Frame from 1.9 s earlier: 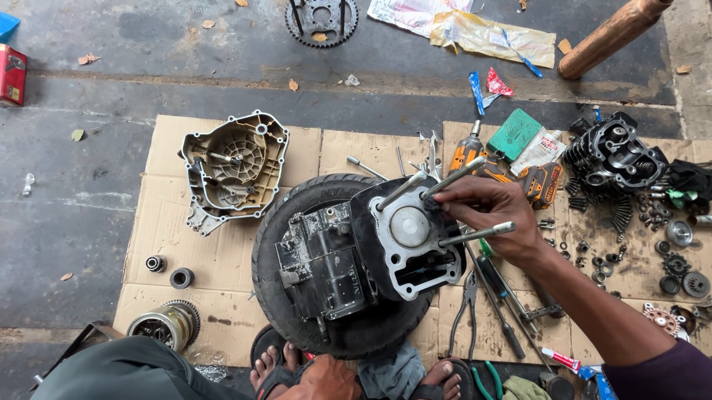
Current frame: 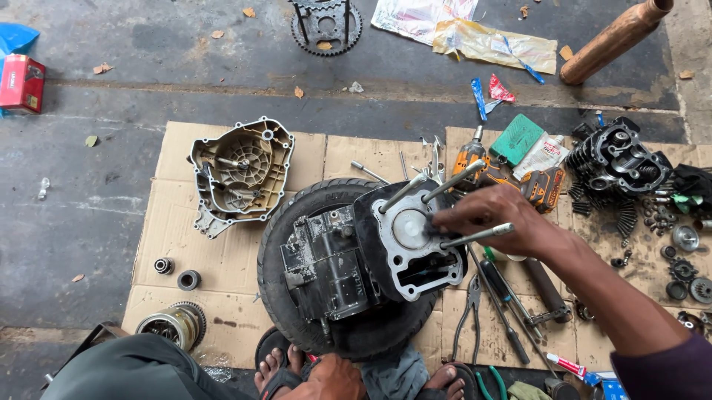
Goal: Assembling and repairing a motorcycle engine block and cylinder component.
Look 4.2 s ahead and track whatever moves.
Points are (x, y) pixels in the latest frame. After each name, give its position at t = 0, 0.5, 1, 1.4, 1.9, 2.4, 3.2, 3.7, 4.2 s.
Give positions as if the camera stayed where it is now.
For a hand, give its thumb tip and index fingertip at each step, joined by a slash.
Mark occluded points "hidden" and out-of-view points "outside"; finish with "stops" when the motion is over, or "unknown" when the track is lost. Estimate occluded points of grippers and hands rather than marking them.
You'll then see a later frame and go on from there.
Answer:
small dark scouring pad: (432, 227) (532, 202) (450, 213) (403, 219) (391, 243) (413, 246) (391, 235) hidden hidden
right hand: (449, 227)/(435, 222) (549, 213)/(538, 201) (425, 232)/(421, 217) (411, 219)/(408, 204) (402, 233)/(383, 236) (428, 241)/(407, 240) (405, 220)/(387, 218) (397, 239)/(373, 239) (419, 236)/(400, 229)

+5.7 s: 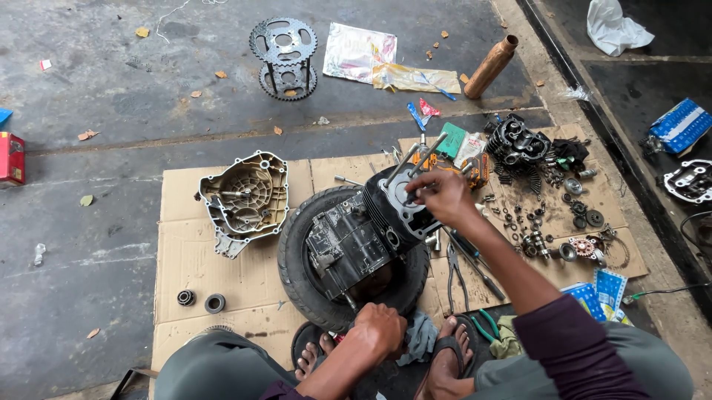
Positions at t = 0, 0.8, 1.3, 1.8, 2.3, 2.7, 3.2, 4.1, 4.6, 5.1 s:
small dark scouring pad: (412, 197) (407, 185) (402, 197) (401, 194) (407, 208) (403, 200) (397, 188) hidden hidden hidden
left hand: (403, 352)/(387, 341) (394, 349)/(385, 338) (395, 346)/(386, 339) (400, 353)/(383, 339) (398, 350)/(385, 338) (400, 351)/(383, 341) (400, 350)/(386, 338) (384, 334)/(378, 337) stops
right hand: (419, 192)/(408, 187) (398, 182)/(398, 182) (389, 197)/(391, 190) (408, 188)/(401, 189) (408, 203)/(401, 204) (421, 184)/(421, 198) (406, 185)/(394, 185) (422, 189)/(424, 196) (426, 196)/(432, 205) (422, 208)/(421, 209)

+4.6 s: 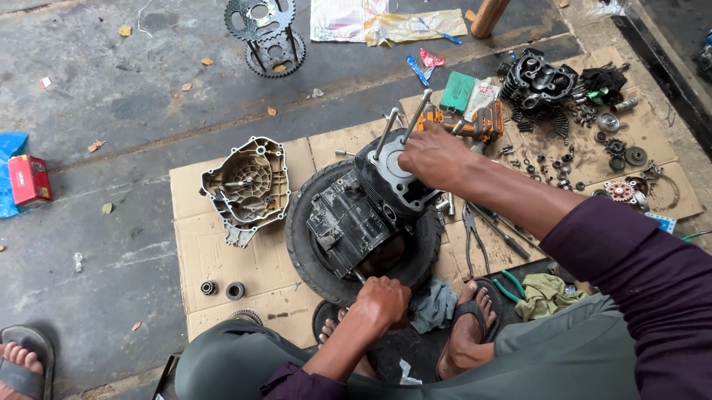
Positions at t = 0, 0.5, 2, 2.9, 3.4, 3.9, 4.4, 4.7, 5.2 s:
small dark scouring pad: hidden hidden (421, 189) (395, 165) hidden hidden hidden hidden hidden
black rag: hidden hidden hidden hidden hidden (418, 266) (359, 227) (353, 224) (507, 165)
left hand: (395, 305)/(392, 307) (397, 308)/(392, 309) (411, 317)/(397, 311) (419, 323)/(399, 311) (417, 322)/(399, 312) (443, 257)/(428, 280) (335, 218)/(340, 183) (341, 222)/(347, 203) (428, 274)/(431, 240)
right hand: (420, 161)/(427, 170) (416, 175)/(415, 177) (419, 180)/(410, 185) (380, 168)/(382, 168) (411, 162)/(406, 164) (508, 196)/(502, 202) (376, 234)/(370, 201) (359, 259)/(351, 234) (502, 175)/(511, 152)

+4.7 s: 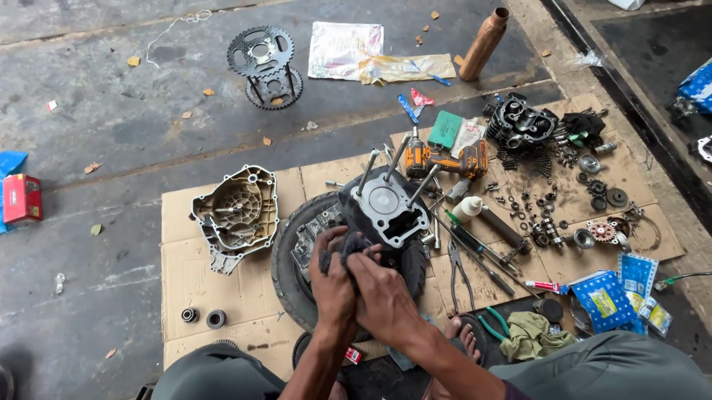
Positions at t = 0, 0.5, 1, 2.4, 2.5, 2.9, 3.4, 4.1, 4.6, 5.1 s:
black rag: (349, 247) (499, 194) (428, 195) (380, 188) (387, 203) (384, 212) (404, 224) (377, 197) (380, 228) (388, 247)
left hand: (338, 245)/(345, 226) (421, 298)/(425, 265) (358, 174)/(347, 164) (337, 168)/(354, 173) stops
right hand: (354, 282)/(347, 257) (494, 203)/(503, 182) (450, 207)/(429, 199) (395, 216)/(382, 202) (408, 225)/(394, 211) (398, 206)/(379, 190) (421, 218)/(395, 201) (398, 227)/(376, 195) (393, 213)/(382, 193) (408, 236)/(395, 222)

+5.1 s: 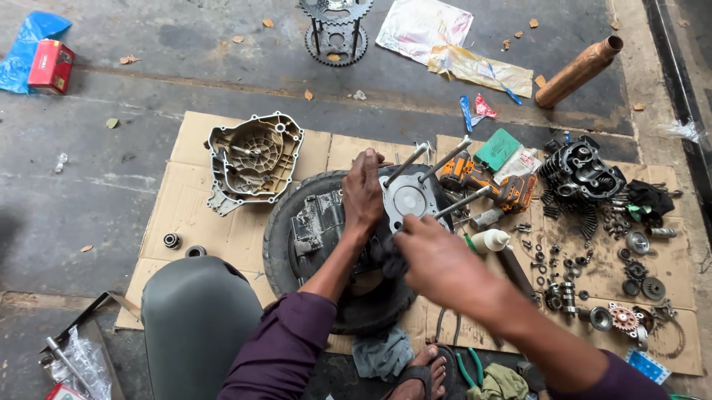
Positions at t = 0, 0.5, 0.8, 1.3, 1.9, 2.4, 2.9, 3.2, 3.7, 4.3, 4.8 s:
black rag: (392, 256) (422, 182) (458, 206) (429, 247) (408, 336) (376, 353) (357, 363) (430, 399) (392, 357) (490, 281) (509, 278)
grey-blue cloth: (383, 354) (383, 354) (383, 354) (383, 354) (383, 354) (383, 354) (383, 354) (383, 354) (383, 354) (383, 354) (407, 338)
left hand: (368, 154)/(383, 164) (375, 154)/(386, 164) (377, 156)/(388, 164) (377, 155)/(389, 165) (374, 157)/(386, 165) (359, 311)/(348, 300) (343, 329)/(347, 341) (412, 357)/(418, 354) (376, 320)/(407, 323) (365, 323)/(365, 321) (355, 322)/(361, 310)
right hand: (417, 253)/(409, 233) (416, 211)/(413, 184) (418, 231)/(425, 218) (448, 267)/(431, 248) (425, 339)/(399, 311) (367, 341)/(360, 355) outside/(367, 387) outside/(424, 384) (382, 366)/(390, 339) (490, 280)/(498, 268) (415, 328)/(412, 329)

